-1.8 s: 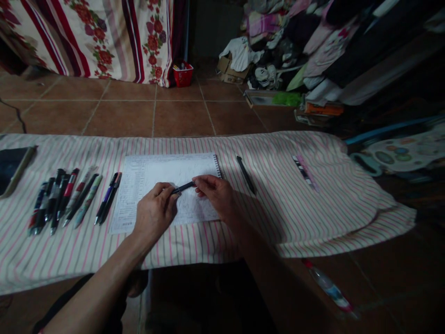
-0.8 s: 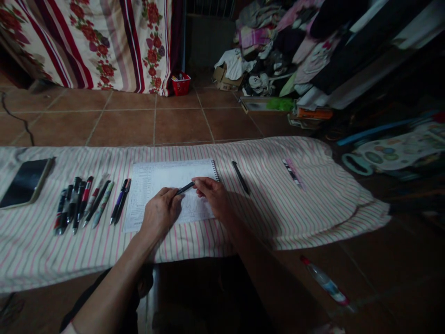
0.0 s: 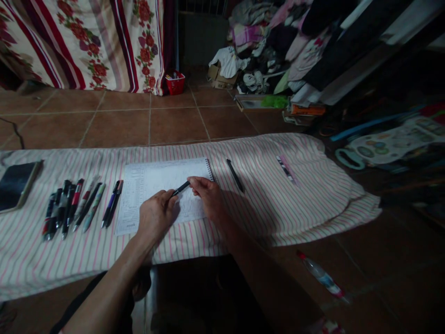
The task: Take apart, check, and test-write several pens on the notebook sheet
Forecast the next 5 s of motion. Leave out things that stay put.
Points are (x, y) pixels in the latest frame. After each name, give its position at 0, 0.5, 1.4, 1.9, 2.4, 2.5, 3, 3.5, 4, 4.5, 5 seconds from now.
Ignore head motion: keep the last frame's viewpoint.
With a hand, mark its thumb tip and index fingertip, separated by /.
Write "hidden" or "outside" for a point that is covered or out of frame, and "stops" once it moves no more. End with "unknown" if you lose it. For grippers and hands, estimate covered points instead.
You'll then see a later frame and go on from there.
glossy black pen: (179, 189) (181, 189) (182, 192) (194, 195) (192, 192) (193, 191) (192, 192) (193, 195) (191, 200) (182, 196) (189, 178)
left hand: (175, 196)/(175, 193) (176, 196)/(176, 190) (181, 198)/(181, 196) (185, 208)/(193, 195) (187, 212)/(191, 196) (188, 213)/(190, 196) (189, 215)/(193, 202) (193, 224)/(195, 207) (192, 239)/(197, 214) (177, 213)/(188, 200) (157, 197)/(162, 191)
right hand: (191, 179)/(188, 180) (192, 178)/(190, 180) (189, 180)/(190, 181) (203, 171)/(204, 175) (201, 171)/(201, 174) (201, 171)/(199, 173) (197, 175)/(195, 176) (195, 175)/(194, 177) (192, 179)/(190, 175) (175, 191)/(174, 174) (169, 166)/(167, 171)

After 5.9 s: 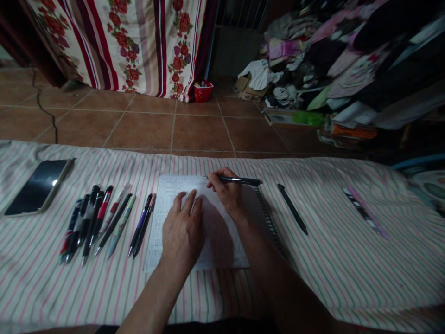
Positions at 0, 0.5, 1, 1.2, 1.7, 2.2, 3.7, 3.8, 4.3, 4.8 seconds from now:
glossy black pen: (234, 180) (271, 169) (240, 173) (237, 174) (240, 174) (267, 177) (343, 223) (340, 222) (326, 221) (316, 219)
left hand: (196, 212)/(200, 197) (210, 212)/(210, 198) (208, 213)/(210, 197) (208, 215)/(209, 197) (207, 215)/(210, 198) (210, 213)/(210, 198) (214, 217)/(210, 202) (214, 218)/(210, 202) (213, 218)/(210, 203) (209, 219)/(209, 211)
right hand: (209, 172)/(212, 177) (223, 171)/(225, 177) (207, 178)/(209, 181) (206, 178)/(208, 181) (207, 178)/(210, 182) (219, 172)/(221, 173) (298, 219)/(307, 230) (295, 218)/(305, 228) (292, 216)/(300, 216) (293, 214)/(297, 212)

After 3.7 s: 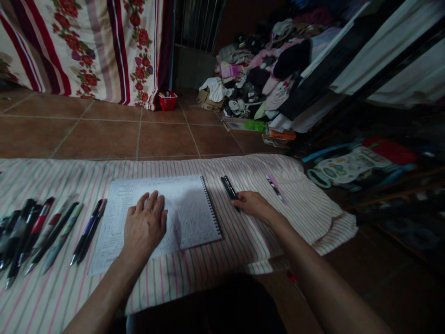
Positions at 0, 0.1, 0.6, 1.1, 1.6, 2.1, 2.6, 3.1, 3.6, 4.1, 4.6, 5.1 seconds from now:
purple pen with black grip: (88, 229) (88, 229) (88, 229) (88, 229) (88, 229) (88, 229) (88, 229) (88, 229) (85, 209) (80, 217) (103, 207) (149, 210)
left hand: (164, 209)/(163, 198) (164, 210)/(163, 197) (164, 210)/(163, 198) (159, 212)/(161, 206) (135, 221)/(142, 214) (108, 219)/(115, 216) (95, 220)/(101, 217) (93, 218)/(96, 209) (86, 218)/(91, 214) (73, 225)/(77, 215) (99, 219)/(102, 201) (146, 213)/(154, 204)
right hand: (233, 201)/(239, 208) (232, 201)/(239, 207) (231, 199)/(237, 199) (231, 198)/(236, 196) (200, 191)/(202, 191) (149, 210)/(149, 215) (152, 209)/(153, 214) (156, 207)/(155, 212) (158, 207)/(158, 212) (158, 207)/(158, 211) (160, 205)/(159, 209) (167, 200)/(166, 202)

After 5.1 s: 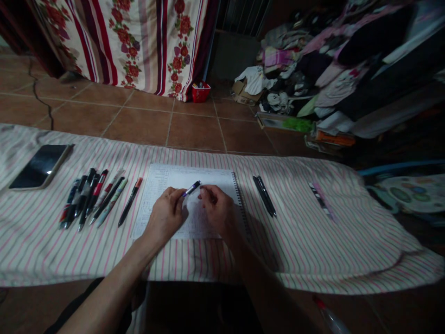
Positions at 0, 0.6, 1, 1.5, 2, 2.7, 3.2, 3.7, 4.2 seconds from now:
purple pen with black grip: (183, 196) (195, 200) (201, 205) (203, 211) (196, 188) (200, 192) (211, 194) (218, 196) (216, 195)
left hand: (181, 199)/(188, 192) (197, 205)/(200, 208) (205, 208)/(199, 222) (207, 208)/(200, 225) (193, 187)/(189, 187) (195, 193)/(194, 187) (200, 195)/(198, 189) (205, 193)/(202, 189) (200, 190)/(200, 189)
right hand: (202, 190)/(199, 192) (209, 184)/(207, 192) (207, 186)/(207, 194) (208, 187)/(208, 196) (213, 183)/(205, 191) (213, 186)/(212, 187) (218, 185)/(218, 188) stops

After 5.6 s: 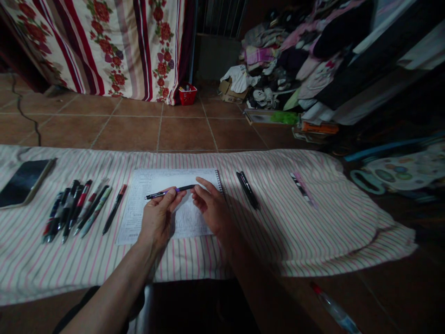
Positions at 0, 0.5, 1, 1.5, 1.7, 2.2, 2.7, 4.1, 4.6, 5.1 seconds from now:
right hand: (197, 185)/(196, 181) (196, 188)/(196, 190) (197, 185)/(195, 196) (196, 185)/(194, 195) (196, 186)/(194, 195) (198, 186)/(195, 192) (202, 185)/(199, 190) (209, 191)/(204, 192) (208, 194)/(205, 186) (203, 188)/(201, 191)

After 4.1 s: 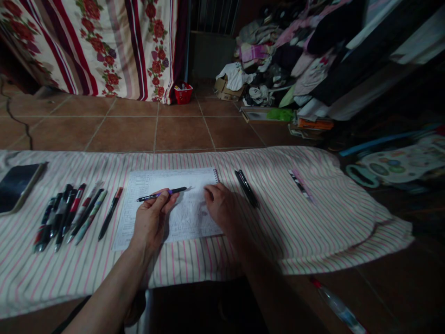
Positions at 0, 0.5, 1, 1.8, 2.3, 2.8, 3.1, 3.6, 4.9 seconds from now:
purple pen with black grip: (163, 194) (164, 194) (166, 194) (172, 196) (173, 196) (174, 196) (174, 197) (174, 196) (184, 204)
left hand: (167, 193)/(167, 192) (169, 193)/(168, 192) (168, 195)/(169, 192) (174, 197)/(176, 193) (175, 197)/(178, 194) (175, 196)/(177, 194) (175, 196)/(177, 194) (177, 197)/(179, 193) (189, 211)/(187, 203)
right hand: (207, 191)/(203, 192) (207, 194)/(203, 186) (201, 188)/(199, 192) (196, 189)/(193, 193) stops

